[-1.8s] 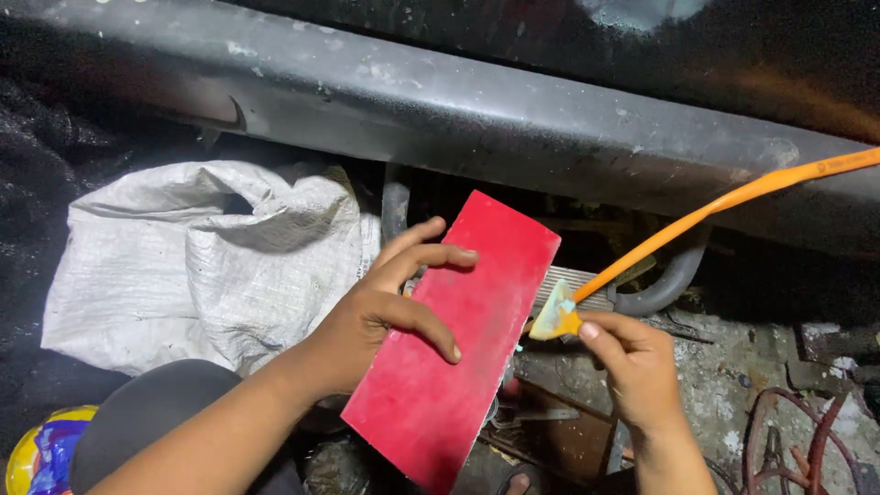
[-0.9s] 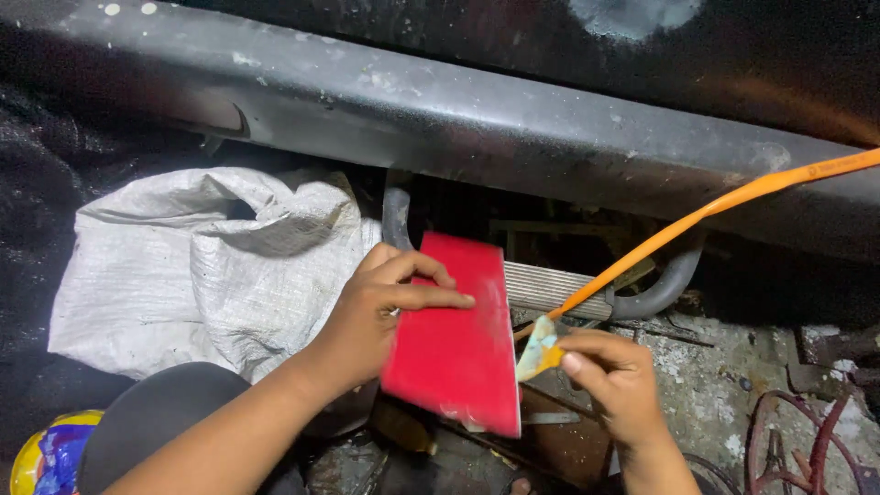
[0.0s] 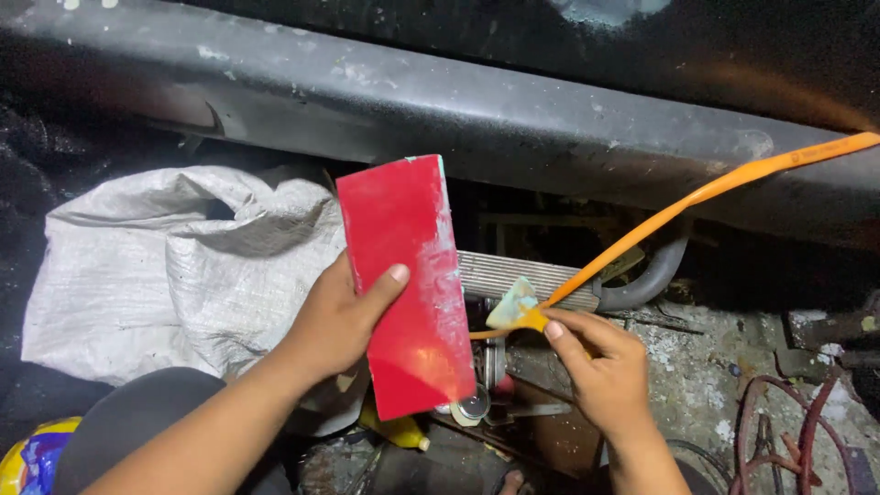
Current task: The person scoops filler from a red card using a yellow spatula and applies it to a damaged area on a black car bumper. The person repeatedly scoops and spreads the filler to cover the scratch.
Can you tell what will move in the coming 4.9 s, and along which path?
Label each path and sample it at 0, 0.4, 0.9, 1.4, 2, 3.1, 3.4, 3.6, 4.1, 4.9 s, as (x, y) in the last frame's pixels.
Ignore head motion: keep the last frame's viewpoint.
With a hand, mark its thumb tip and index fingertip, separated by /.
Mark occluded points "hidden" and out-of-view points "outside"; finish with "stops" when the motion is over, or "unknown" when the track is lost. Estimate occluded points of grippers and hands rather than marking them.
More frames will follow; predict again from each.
red rectangular card: (407, 286) (438, 305) (444, 331) (411, 269) (490, 301) (424, 195) (431, 201) (415, 200) (429, 212) (410, 170)
small yellow spatula: (529, 316) (494, 321) (533, 297) (523, 286) (513, 323) (589, 43) (588, 25) (592, 76) (598, 123) outside
left hand: (402, 270)/(406, 258) (437, 314)/(440, 309) (446, 303)/(444, 303) (408, 250)/(403, 228) (433, 342)/(465, 299) (409, 155)/(410, 145) (418, 153)/(422, 150) (400, 153)/(404, 148) (413, 168)/(414, 153) (395, 135)/(394, 137)
right hand: (550, 328)/(543, 311) (511, 328)/(499, 322) (547, 313)/(542, 294) (545, 306)/(535, 288) (518, 316)/(500, 319) (584, 130)/(587, 41) (577, 111)/(585, 20) (578, 146)/(591, 71) (581, 165)/(599, 116) (549, 43)/outside

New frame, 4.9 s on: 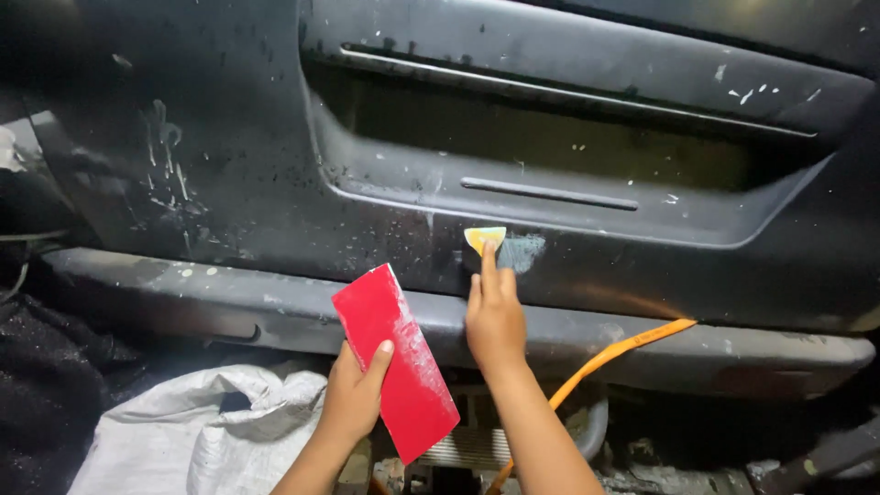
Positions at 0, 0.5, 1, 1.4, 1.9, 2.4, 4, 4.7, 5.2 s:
red rectangular card: (396, 363) (420, 282) (463, 259) (454, 280) (412, 344) (329, 319) (312, 311) (465, 296) (472, 285)
small yellow spatula: (487, 247) (510, 259) (550, 369) (577, 393) (542, 323) (474, 309) (463, 301) (509, 392) (541, 420)
left hand: (387, 343)/(385, 341) (410, 328)/(418, 285) (483, 284)/(511, 258) (465, 304)/(499, 280) (397, 374)/(428, 328) (344, 337)/(343, 329) (327, 331)/(330, 325) (459, 309)/(497, 278) (481, 308)/(511, 279)
right hand: (475, 282)/(488, 246) (501, 296)/(513, 258) (544, 403)/(556, 369) (564, 432)/(583, 399) (537, 355)/(548, 322) (473, 336)/(484, 303) (462, 328)/(478, 292) (505, 419)/(515, 395) (537, 446)/(547, 423)

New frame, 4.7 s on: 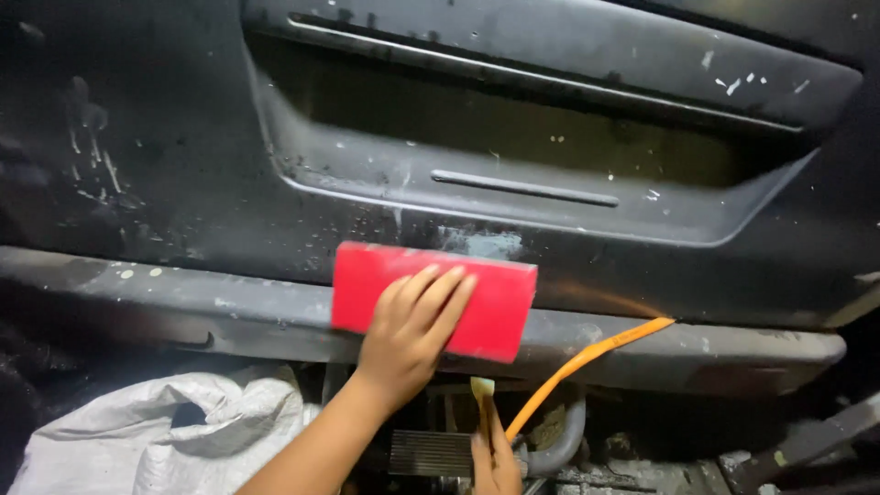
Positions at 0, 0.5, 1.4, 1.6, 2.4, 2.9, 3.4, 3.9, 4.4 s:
red rectangular card: (433, 300) (445, 286) (376, 449) (386, 468) outside (340, 441) (386, 487) (411, 490) (349, 455)
small yellow spatula: (483, 399) (516, 427) (436, 464) (437, 463) (441, 473) (452, 467) outside outside outside
left hand: (427, 314)/(468, 281) (455, 310)/(486, 281) (381, 476)/(378, 491) (389, 490)/outside outside/(396, 494) (338, 464)/(353, 451) outside outside/(408, 476) (357, 477)/(357, 492)
right hand: (478, 428)/(489, 401) (510, 456)/(522, 429) (445, 472)/(438, 475) (446, 468)/(439, 470) (470, 491)/(450, 464) (481, 491)/(462, 460) outside/(441, 488) outside/(446, 485) outside/(436, 491)

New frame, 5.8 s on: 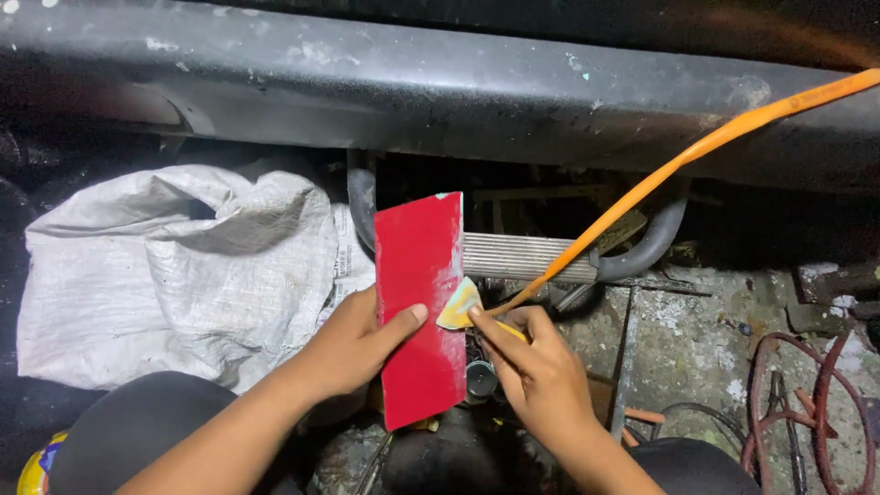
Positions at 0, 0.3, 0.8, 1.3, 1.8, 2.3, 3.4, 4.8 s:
red rectangular card: (421, 309) (367, 244) (453, 291) (426, 302) (438, 271) (443, 330) (454, 308) (430, 305)
small yellow spatula: (473, 313) (501, 311) (492, 305) (474, 312) (464, 333) (528, 289) (530, 284) (474, 302)
left hand: (420, 308)/(430, 306) (377, 270)/(385, 282) (444, 328)/(449, 322) (424, 301)/(433, 306) (422, 311)/(420, 315) (447, 325)/(452, 325) (446, 323)/(443, 329) (432, 310)/(436, 307)
right hand: (495, 341)/(481, 308) (515, 329)/(503, 306) (513, 318)/(491, 303) (496, 346)/(479, 310) (487, 335)/(467, 330) (543, 314)/(531, 285) (547, 309)/(535, 279) (495, 331)/(481, 301)

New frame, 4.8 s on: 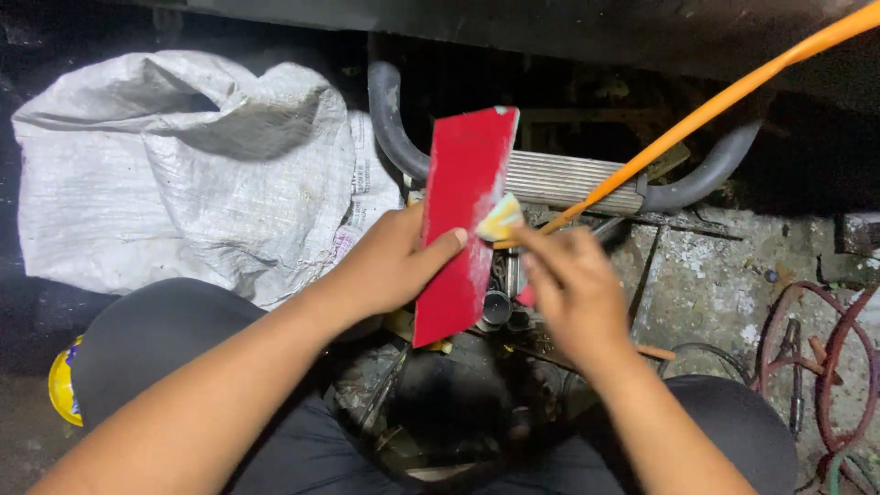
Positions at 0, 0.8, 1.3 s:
red rectangular card: (462, 226) (522, 213) (468, 210)
small yellow spatula: (510, 226) (526, 243) (517, 219)
left hand: (465, 231)/(467, 229) (464, 262)/(506, 201) (471, 227)/(475, 226)
right hand: (531, 259)/(518, 224) (544, 247)/(525, 233) (537, 253)/(530, 216)

